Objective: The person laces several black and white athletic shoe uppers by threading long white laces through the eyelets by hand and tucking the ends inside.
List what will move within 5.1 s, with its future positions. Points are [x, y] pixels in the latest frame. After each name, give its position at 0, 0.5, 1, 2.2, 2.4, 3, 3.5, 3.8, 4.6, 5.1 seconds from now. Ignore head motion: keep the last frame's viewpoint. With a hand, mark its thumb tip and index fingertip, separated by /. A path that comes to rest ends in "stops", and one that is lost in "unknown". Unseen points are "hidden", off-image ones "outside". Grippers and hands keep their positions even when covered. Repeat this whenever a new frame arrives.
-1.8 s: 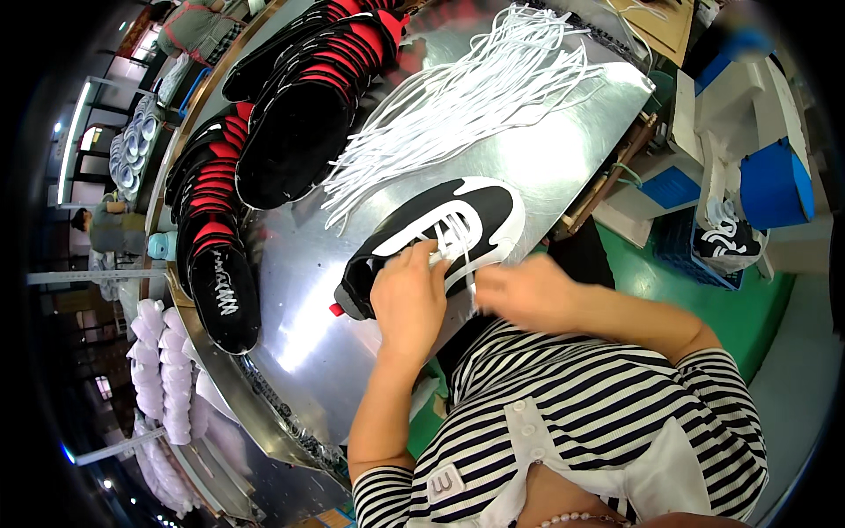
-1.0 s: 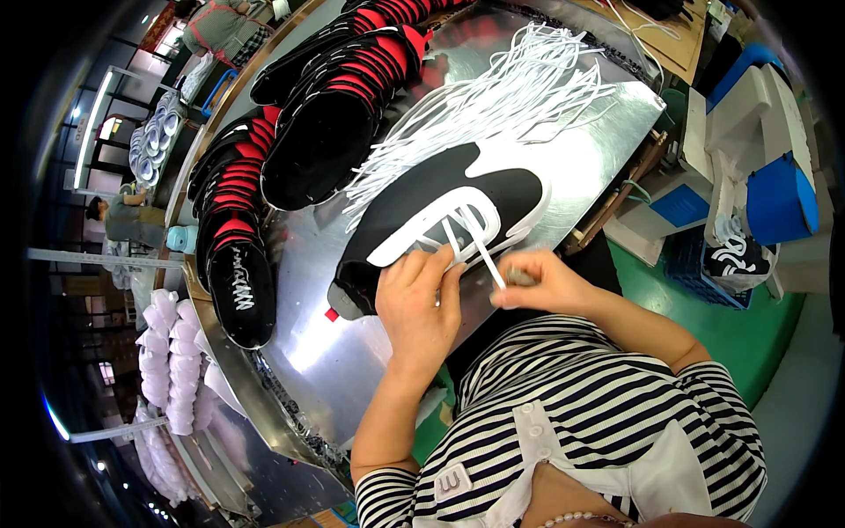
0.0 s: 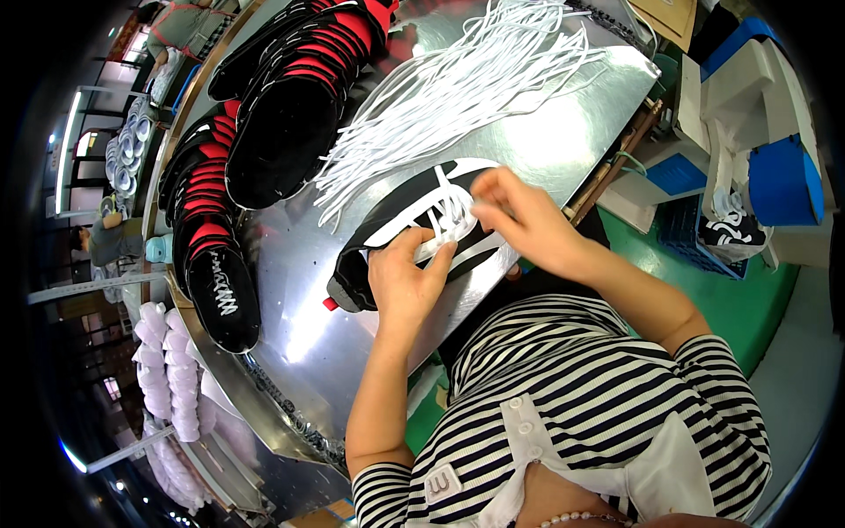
black and white shoe upper: [422, 231] [426, 228] [428, 235] [421, 234] [427, 239] [420, 254] [414, 250] [412, 253] [421, 253] [425, 241]
white shoelace: [452, 211] [452, 213] [448, 219] [443, 246] [452, 237] [442, 245] [452, 243] [444, 258] [438, 250] [431, 241]
small lacing hook tool: [477, 220] [480, 243] hidden hidden [494, 121] [434, 209] hidden hidden [467, 234] [456, 241]
left hand: [448, 247]/[428, 241] [453, 247]/[433, 246] [465, 256]/[452, 255] [451, 276]/[444, 271] [450, 271]/[439, 256] [427, 239]/[392, 224] [429, 243]/[398, 229] [429, 255]/[405, 232] [423, 260]/[402, 233] [404, 236]/[405, 220]
right hand: [472, 215]/[478, 196] [481, 248]/[491, 242] [467, 246]/[478, 237] [446, 10]/[425, 4] [470, 131]/[459, 113] [422, 224]/[424, 219] [450, 228]/[459, 217] [439, 243]/[436, 223] [453, 232]/[440, 221] [451, 250]/[434, 243]

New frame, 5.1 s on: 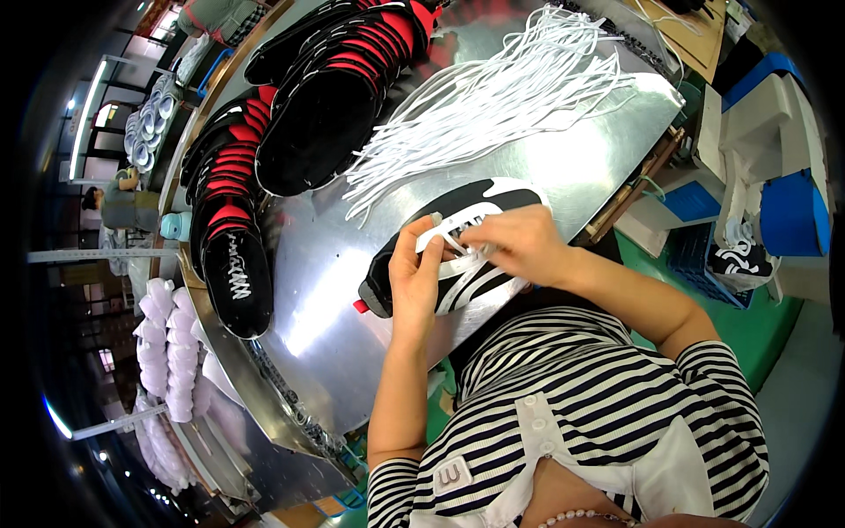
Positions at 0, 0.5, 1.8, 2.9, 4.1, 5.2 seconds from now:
white shoelace: [462, 244] [454, 244] [464, 224] [467, 230] [468, 229] [477, 250]
small lacing hook tool: [486, 247] hidden [522, 279] [496, 256] hidden [485, 221]
left hand: [435, 237]/[437, 221] [425, 235]/[419, 214] [433, 233]/[417, 208] [459, 259]/[441, 255] [464, 268]/[454, 255] [477, 281]/[452, 254]
right hand: [480, 255]/[466, 246] [472, 239]/[455, 231] [493, 293]/[486, 282] [484, 261]/[493, 253] [475, 259]/[485, 259] [485, 231]/[481, 220]

